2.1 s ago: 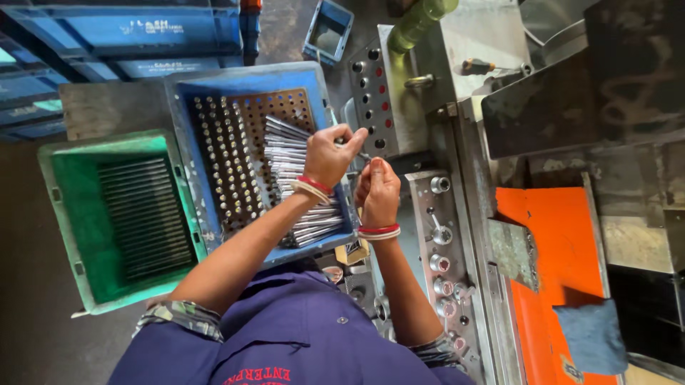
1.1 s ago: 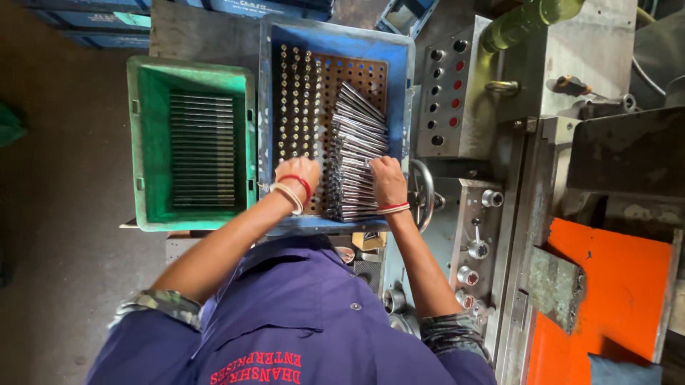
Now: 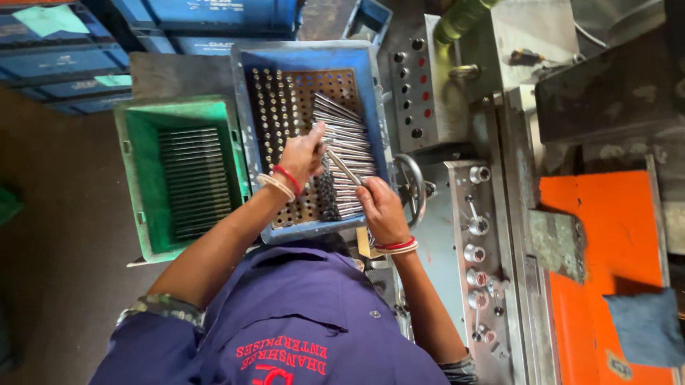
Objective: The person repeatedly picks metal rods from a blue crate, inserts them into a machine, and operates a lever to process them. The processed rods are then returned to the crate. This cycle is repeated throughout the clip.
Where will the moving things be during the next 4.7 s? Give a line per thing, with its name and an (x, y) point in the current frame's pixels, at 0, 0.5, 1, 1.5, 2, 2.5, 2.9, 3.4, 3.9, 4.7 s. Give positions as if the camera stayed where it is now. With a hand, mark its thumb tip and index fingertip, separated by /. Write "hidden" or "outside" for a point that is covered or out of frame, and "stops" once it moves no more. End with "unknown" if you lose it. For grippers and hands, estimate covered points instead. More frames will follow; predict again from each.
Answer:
shiny steel rod: (342, 167) (361, 146) (369, 159) (394, 160) (335, 148) (443, 153) outside outside hidden hidden
metal clamp with long screw: (320, 144) (362, 146) (388, 175) (404, 181) (342, 123) (541, 164) outside outside hidden hidden
left hand: (326, 129)/(324, 152) (380, 139)/(378, 144) (394, 161)/(383, 177) (428, 161)/(412, 179) (348, 108)/(352, 112) (485, 110)/(482, 108) outside outside outside outside
right hand: (356, 190)/(361, 191) (372, 198)/(382, 194) (401, 201)/(404, 191) (408, 204)/(402, 217) (458, 293)/(448, 316) outside outside outside outside outside

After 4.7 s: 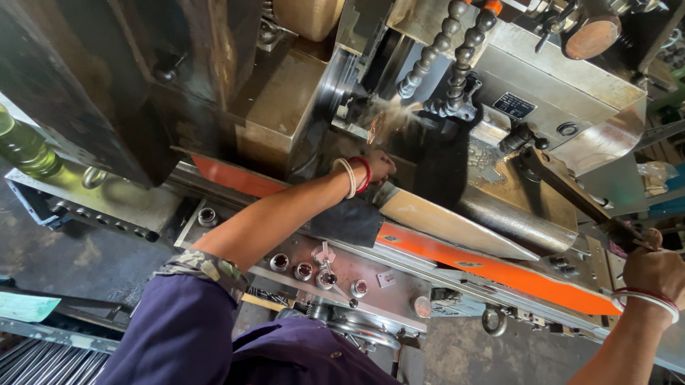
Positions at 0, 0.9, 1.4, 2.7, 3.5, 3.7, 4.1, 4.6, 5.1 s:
long dark machine lever: (578, 200) (578, 199) (577, 204) (566, 200) (581, 199) (581, 199) (580, 201) (580, 203) (532, 180)
shiny steel rod: hidden hidden (401, 155) (407, 143) (395, 108) (398, 107) (396, 109) (394, 109) hidden
shiny steel rod: (394, 113) (394, 113) (399, 113) hidden hidden hidden hidden hidden (378, 104)
left hand: (403, 168)/(401, 170) (403, 119)/(404, 128) (396, 94)/(400, 104) (381, 93)/(388, 104) (372, 98)/(378, 98) (371, 94)/(382, 94) (371, 95)/(375, 93) (370, 96)/(372, 94) (382, 110)/(385, 91)
right hand: (656, 239)/(647, 271) (656, 239)/(655, 272) (654, 245)/(651, 280) (640, 246)/(637, 285) (657, 236)/(651, 263) (656, 235)/(654, 268) (653, 233)/(651, 265) (644, 242)/(653, 259) (339, 274)/(338, 267)

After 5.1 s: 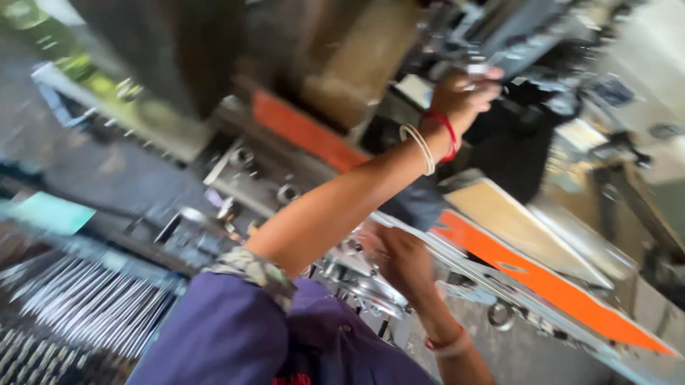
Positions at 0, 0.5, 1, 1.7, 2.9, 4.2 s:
shiny steel rod: (475, 73) (98, 156) (45, 229) outside (76, 361) hidden
metal clamp with long screw: (478, 84) (115, 156) (59, 232) outside hidden hidden
small ball-tipped control lever: (269, 186) (262, 195) (256, 204) stops
left hand: (481, 82)/(491, 58) (115, 138)/(115, 139) (56, 206)/(72, 222) outside (84, 357)/(91, 356) outside
right hand: (381, 250)/(382, 242) (238, 221)/(237, 187) (97, 217)/(107, 237) (37, 307)/(35, 302) (70, 337)/(59, 334) (76, 384)/(70, 382)

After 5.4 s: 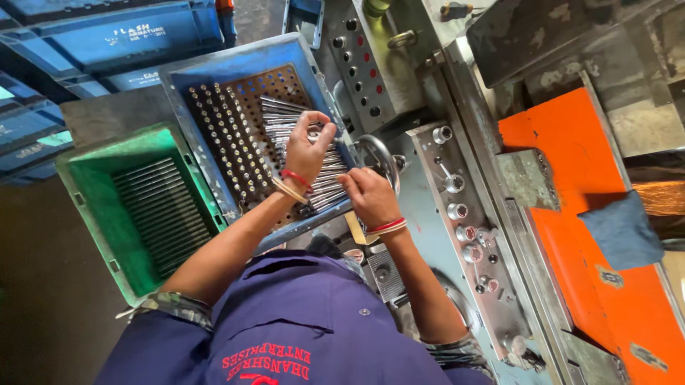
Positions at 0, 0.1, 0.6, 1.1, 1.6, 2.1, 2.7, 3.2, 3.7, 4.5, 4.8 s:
shiny steel rod: (315, 132) (318, 141) (320, 148) (327, 112) (285, 152) (639, 133) (611, 221) hidden hidden (653, 230) (653, 228)
metal clamp with long screw: (317, 134) (320, 144) (338, 165) (346, 131) (286, 118) outside hidden hidden hidden hidden hidden
left hand: (332, 127)/(328, 125) (339, 137)/(330, 139) (342, 148)/(337, 164) (342, 101)/(337, 116) (292, 109)/(295, 112) outside outside/(683, 217) (658, 240)/(650, 238) outside outside outside
right hand: (340, 179)/(349, 182) (351, 175)/(349, 180) (351, 180)/(351, 175) (365, 152)/(369, 183) (408, 329)/(414, 335) outside outside outside outside outside outside

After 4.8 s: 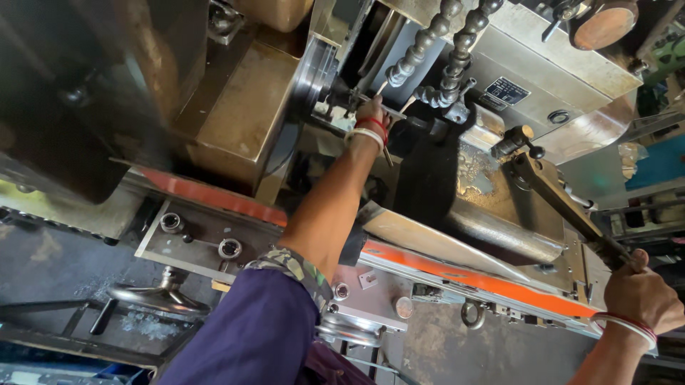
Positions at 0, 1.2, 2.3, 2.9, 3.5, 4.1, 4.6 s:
long dark machine lever: (567, 210) (570, 203) (574, 206) (564, 214) (573, 209) (561, 210) (542, 214)
shiny steel rod: (387, 156) (397, 147) (386, 107) (384, 106) (379, 105) (379, 105) hidden
metal clamp with long screw: (356, 96) (355, 124) (356, 115) (355, 114) (352, 115) (352, 114) (378, 110)
left hand: (381, 85)/(385, 98) (378, 94)/(382, 104) (356, 92)/(363, 91) (355, 89)/(357, 84) (356, 91)/(353, 82) (354, 86)/(358, 78) (381, 90)/(383, 93)
right hand: (642, 264)/(634, 287) (647, 252)/(634, 271) (651, 245)/(636, 274) (632, 264)/(624, 297) (650, 249)/(645, 283) (628, 260)/(626, 288) (435, 306)/(436, 295)

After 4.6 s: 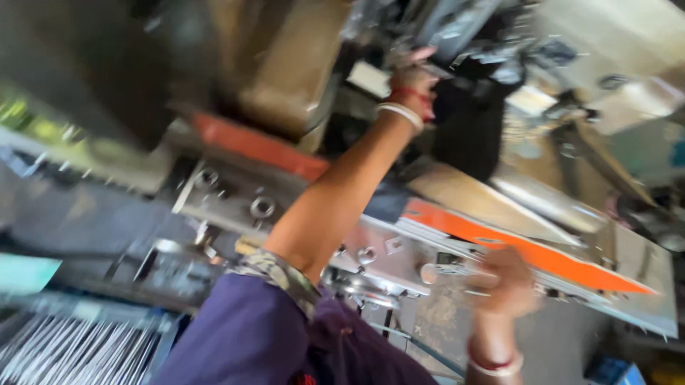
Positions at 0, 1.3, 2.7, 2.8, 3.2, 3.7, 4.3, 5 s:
shiny steel rod: hidden (1, 321) outside outside outside hidden hidden hidden
metal clamp with long screw: (426, 66) (38, 302) hidden hidden hidden hidden outside outside
left hand: (432, 44)/(432, 48) (18, 282)/(19, 303) outside outside outside outside outside outside
right hand: (485, 257)/(484, 248) (66, 281)/(72, 300) (126, 356)/(116, 359) (122, 361)/(112, 361) (122, 374)/(115, 380) outside outside outside

